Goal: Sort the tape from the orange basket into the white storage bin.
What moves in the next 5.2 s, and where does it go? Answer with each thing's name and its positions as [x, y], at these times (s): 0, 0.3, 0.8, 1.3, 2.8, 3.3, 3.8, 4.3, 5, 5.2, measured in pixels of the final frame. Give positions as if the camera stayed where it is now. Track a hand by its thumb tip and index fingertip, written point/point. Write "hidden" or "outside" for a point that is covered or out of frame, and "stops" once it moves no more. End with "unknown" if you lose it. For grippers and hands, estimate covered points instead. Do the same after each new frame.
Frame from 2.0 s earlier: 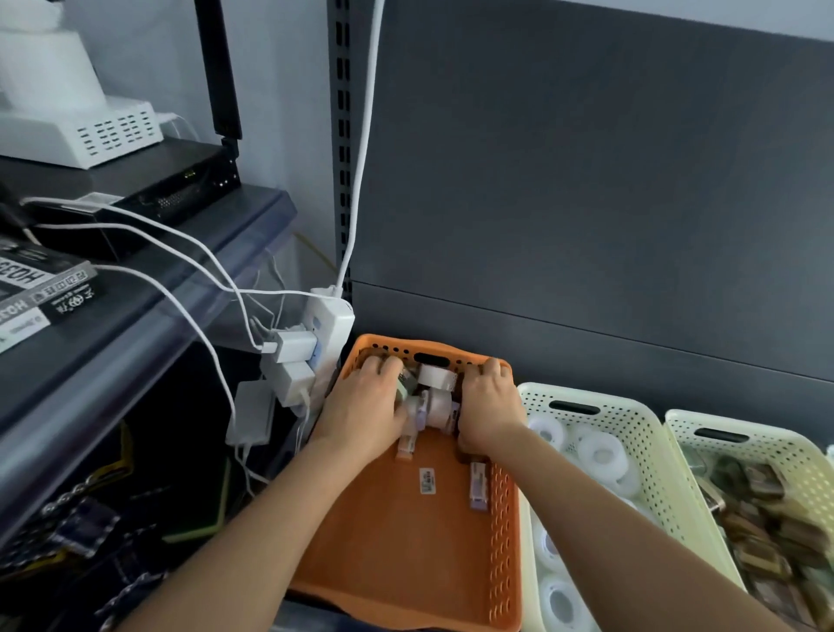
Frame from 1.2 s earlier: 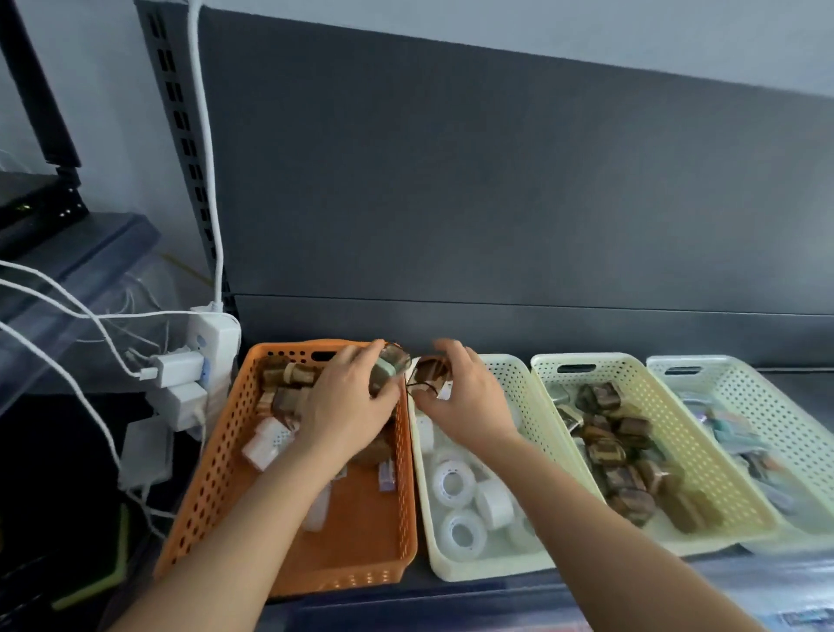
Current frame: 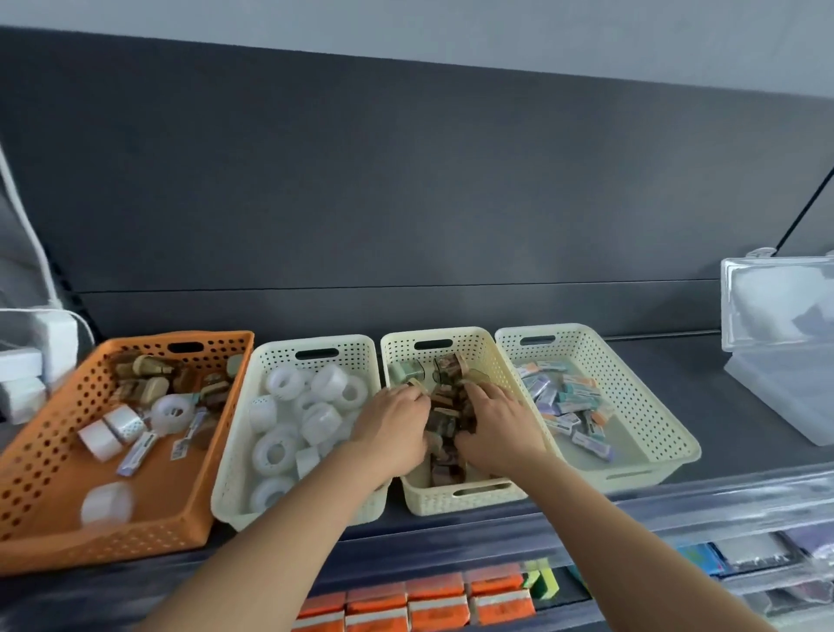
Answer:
clear tape roll: [172, 414] [172, 414] [172, 414] [164, 413] [312, 380] hidden hidden hidden hidden hidden
clear tape roll: [125, 424] [125, 424] hidden hidden [269, 382] hidden hidden hidden hidden hidden
clear tape roll: [100, 440] [100, 440] [100, 440] [100, 440] [100, 440] [146, 406] [192, 371] [239, 335] [291, 381] hidden
clear tape roll: [107, 506] [107, 506] [107, 506] [107, 506] [107, 506] [107, 506] [101, 435] [260, 356] [322, 376] hidden
left hand: [422, 423]/[430, 397] [337, 394]/[342, 381] [122, 432]/[140, 413] [126, 424]/[138, 407] [256, 418]/[269, 387] [86, 433]/[130, 396] [98, 417]/[116, 421] [228, 336]/[229, 334] [257, 393]/[282, 349] [224, 377]/[241, 355]
right hand: [460, 429]/[464, 379] [388, 405]/[386, 379] [197, 416]/[197, 403] [181, 411]/[177, 408] [316, 404]/[301, 381] [109, 478]/[152, 462] [93, 461]/[121, 448] [254, 361]/[267, 347] [345, 383]/[328, 343] [284, 382]/[271, 363]

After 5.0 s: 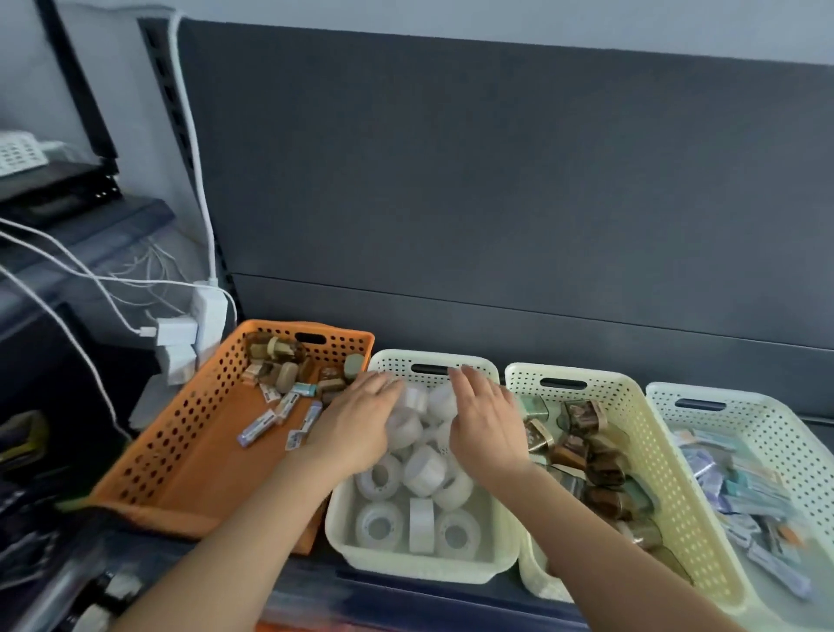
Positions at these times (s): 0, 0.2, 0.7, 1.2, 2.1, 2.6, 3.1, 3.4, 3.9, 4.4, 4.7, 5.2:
small olive-brown bottle: hidden hidden [283, 351] [294, 361] [533, 412] [562, 452] hidden hidden hidden hidden hidden hidden
small brown bottle: hidden hidden hidden [314, 388] [557, 416] [587, 438] hidden hidden hidden hidden hidden hidden
small brown bottle with tan cap: hidden hidden hidden hidden [277, 384] [277, 384] [277, 384] [278, 383] [278, 382] [300, 359] [400, 378] [563, 471]
small dark brown bottle: hidden hidden hidden hidden [331, 398] [331, 398] [331, 398] [331, 398] [331, 380] [332, 362] [436, 378] [633, 491]
left hand: [376, 405]/[405, 362] [347, 383]/[364, 361] [261, 355]/[284, 315] [288, 355]/[294, 349] [530, 416]/[541, 377] [520, 466]/[563, 411] [396, 399]/[407, 390] [284, 385]/[296, 380] [262, 388]/[280, 363] [298, 363]/[297, 338] [398, 385]/[393, 355] [562, 506]/[580, 455]
right hand: [466, 414]/[453, 365] [404, 399]/[392, 375] [316, 380]/[322, 369] [307, 392]/[320, 379] [540, 428]/[556, 391] [585, 459]/[579, 417] [459, 402]/[457, 373] [333, 390]/[335, 381] [330, 388]/[334, 385] [323, 374]/[329, 343] [424, 390]/[432, 354] [644, 516]/[627, 454]

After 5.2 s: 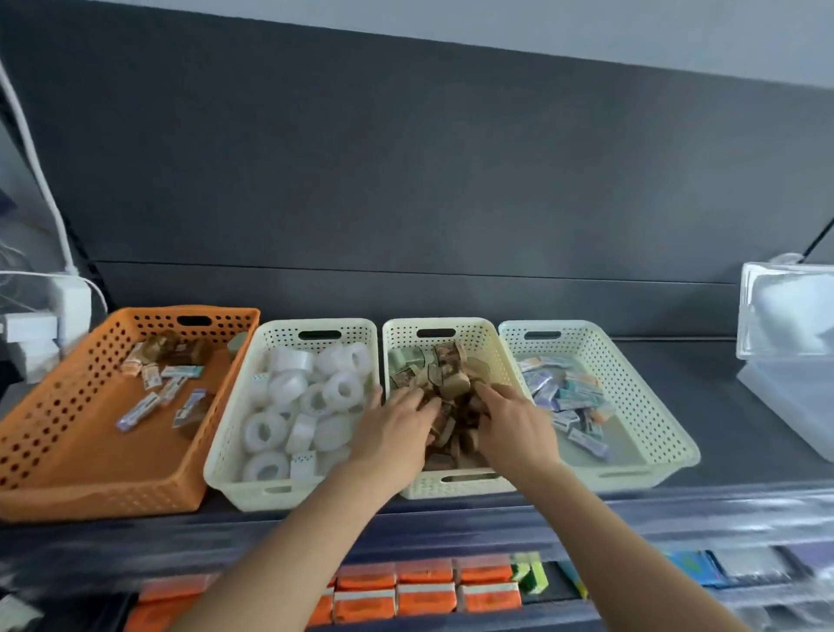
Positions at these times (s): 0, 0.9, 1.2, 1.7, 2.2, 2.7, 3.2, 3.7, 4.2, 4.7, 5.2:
small amber bottle: [156, 348] [156, 348] [156, 348] [165, 345] [174, 342] [247, 338] [418, 389] hidden hidden hidden hidden
small brown bottle: [193, 420] [193, 420] [193, 420] [195, 420] [185, 368] [282, 350] [451, 397] hidden hidden hidden hidden
small brown bottle: [193, 352] [193, 352] [193, 352] [193, 352] [193, 352] [193, 352] [193, 352] [193, 352] [193, 352] [193, 352] [214, 359]
left hand: [425, 423]/[439, 381] [289, 387]/[305, 370] [189, 374]/[195, 367] [134, 355]/[155, 333] [172, 343]/[169, 339] [242, 352]/[238, 323] [405, 408]/[421, 360] [397, 410]/[417, 373] [257, 364]/[262, 358] [179, 369]/[192, 344] [207, 365]/[210, 348]
right hand: [485, 417]/[474, 374] [355, 383]/[351, 358] [236, 374]/[235, 363] [190, 426]/[210, 400] [167, 377]/[190, 366] [271, 360]/[287, 325] [447, 398]/[449, 367] [458, 397]/[456, 373] [316, 373]/[311, 352] [210, 353]/[213, 347] [225, 347]/[232, 342]

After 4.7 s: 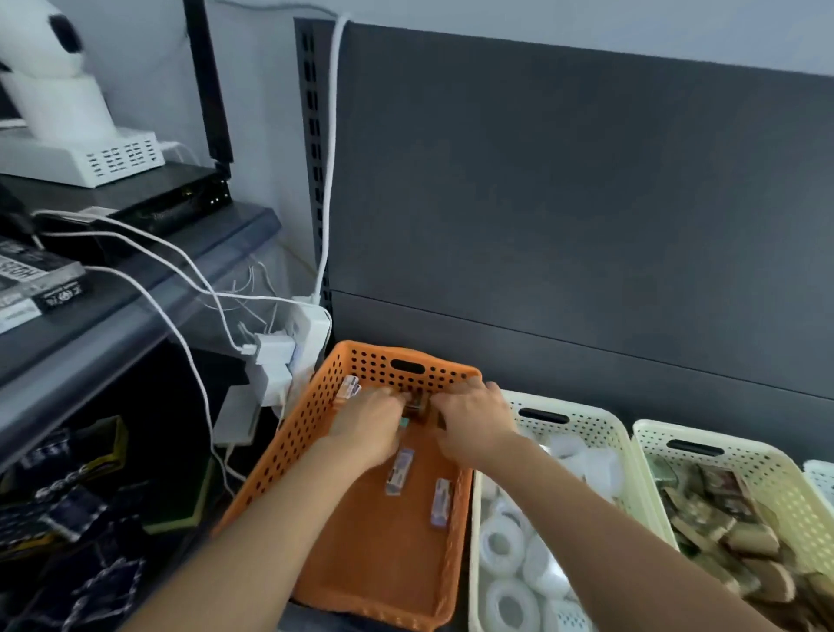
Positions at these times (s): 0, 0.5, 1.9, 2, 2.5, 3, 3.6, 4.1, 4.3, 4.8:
small brown bottle: [416, 403] [418, 411] [705, 493] hidden hidden hidden hidden hidden hidden hidden
small bottle with green cap: [443, 410] [439, 414] [772, 514] stops
bunch of small wrapped erasers: hidden hidden [371, 466] [371, 466] [371, 466] [371, 466] [362, 451] [358, 432] [377, 408] [635, 448]
bunch of small wrapped erasers: hidden hidden [401, 456] [401, 456] [401, 456] [401, 456] [389, 443] [398, 448] [412, 413] [682, 454]
left hand: [395, 423]/[407, 393] [412, 416]/[413, 395] [689, 520]/[695, 492] [697, 522]/[694, 488] [536, 457]/[551, 436] [372, 479]/[367, 455] [344, 450]/[351, 449] [361, 436]/[359, 429] [381, 417]/[378, 407] [607, 448]/[604, 441]
right hand: [437, 418]/[434, 407] [439, 405]/[442, 398] [805, 547]/[789, 484] [801, 546]/[772, 492] [616, 465]/[603, 442] [428, 455]/[405, 443] [379, 469]/[392, 439] [395, 450]/[403, 454] [416, 411]/[406, 417] [663, 451]/[659, 437]

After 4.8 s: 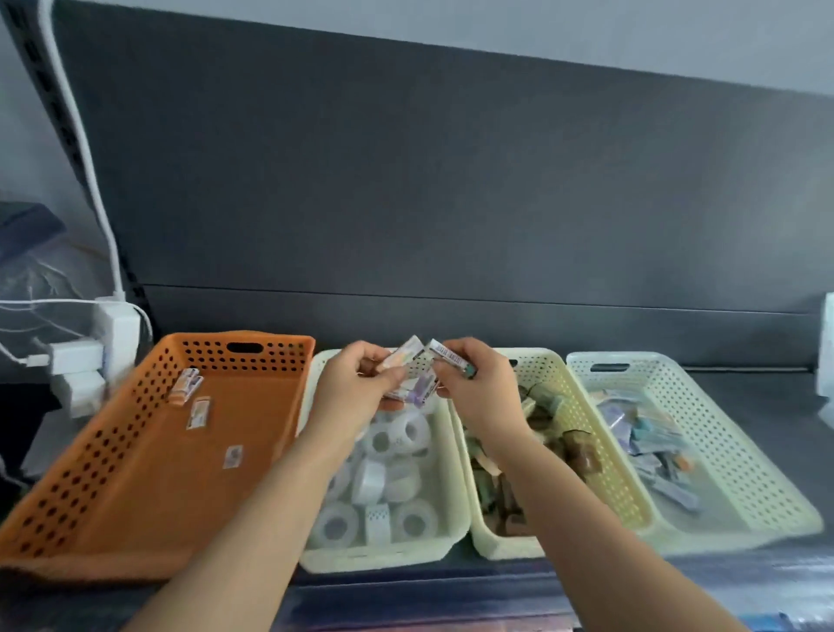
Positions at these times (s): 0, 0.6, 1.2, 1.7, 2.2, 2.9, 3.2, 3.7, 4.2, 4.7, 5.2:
bunch of small wrapped erasers: [401, 362] [670, 403] [654, 411] hidden hidden hidden hidden hidden hidden hidden hidden
bunch of small wrapped erasers: [447, 361] [684, 403] [659, 420] hidden hidden hidden hidden hidden hidden hidden hidden
orange and white erasers: [185, 384] [185, 384] [185, 384] [185, 384] [185, 384] [185, 384] [190, 376] [207, 389] [224, 402] [305, 353] [571, 416]
pair of small wrapped erasers: hidden hidden hidden hidden hidden hidden [229, 414] [245, 425] [236, 375] [343, 347] [626, 422]
left hand: [399, 373]/[394, 367] [651, 399]/[659, 388] [626, 429]/[629, 418] [577, 424]/[561, 409] [312, 440]/[310, 435] [200, 430]/[213, 418] [186, 400]/[206, 376] [204, 400]/[225, 396] [225, 393]/[233, 385] [310, 356]/[313, 336] [588, 416]/[602, 393]
right hand: [438, 363]/[432, 353] [676, 404]/[663, 395] [658, 430]/[647, 417] [617, 429]/[602, 402] [374, 438]/[363, 410] [267, 459]/[267, 436] [242, 428]/[226, 393] [245, 450]/[251, 416] [225, 383]/[239, 370] [328, 359]/[345, 349] [611, 434]/[619, 406]

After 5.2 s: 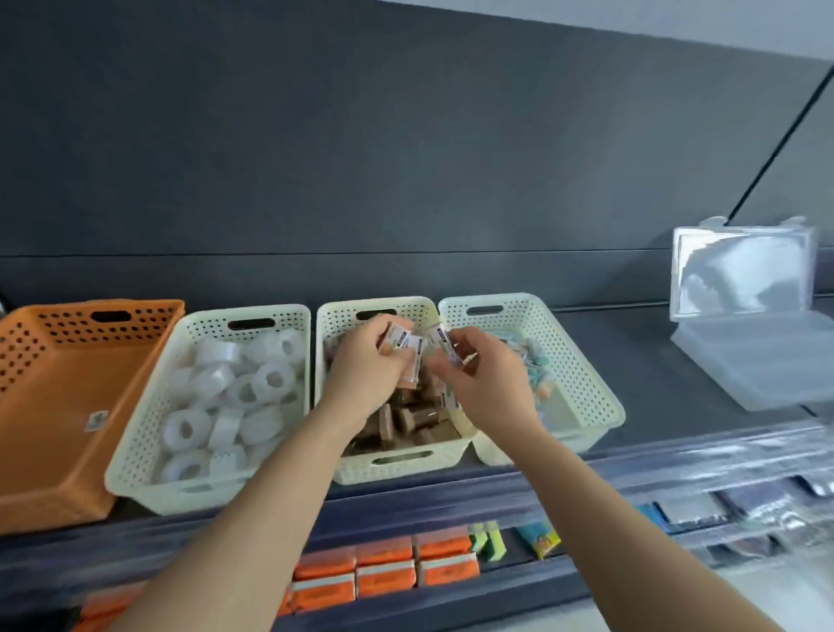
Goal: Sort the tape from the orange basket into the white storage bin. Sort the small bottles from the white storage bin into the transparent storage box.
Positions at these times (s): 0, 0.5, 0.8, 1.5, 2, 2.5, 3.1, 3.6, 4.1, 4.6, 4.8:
white perforated basket of erasers: [528, 375] [528, 375] [528, 375] [548, 374] [579, 363] [670, 355] [687, 352] stops
orange and white erasers: [403, 347] [509, 345] hidden hidden hidden hidden hidden hidden hidden hidden hidden
pair of small wrapped erasers: [443, 345] [535, 357] hidden hidden hidden hidden hidden hidden hidden hidden hidden
small orange and white eraser: hidden hidden hidden hidden hidden hidden hidden [647, 324] [720, 303] [711, 332] [710, 333]
small wrapped eraser: hidden hidden hidden hidden hidden hidden hidden [666, 334] [735, 312] [724, 334] [724, 335]
left hand: [410, 343]/[419, 321] [508, 373]/[517, 338] [497, 380]/[506, 354] [508, 370]/[500, 351] [524, 359]/[509, 327] [603, 344]/[592, 333] [635, 344]/[634, 343] [643, 319]/[646, 314] [717, 291]/[718, 290] [704, 317]/[706, 321] [707, 316]/[704, 318]
right hand: [424, 355]/[443, 332] [525, 362]/[533, 344] [539, 382]/[543, 359] [603, 360]/[594, 351] [632, 348]/[619, 343] [712, 341]/[702, 337] [690, 360]/[693, 352] [674, 330]/[660, 320] [738, 300]/[734, 298] [723, 323]/[718, 327] [720, 321]/[711, 320]

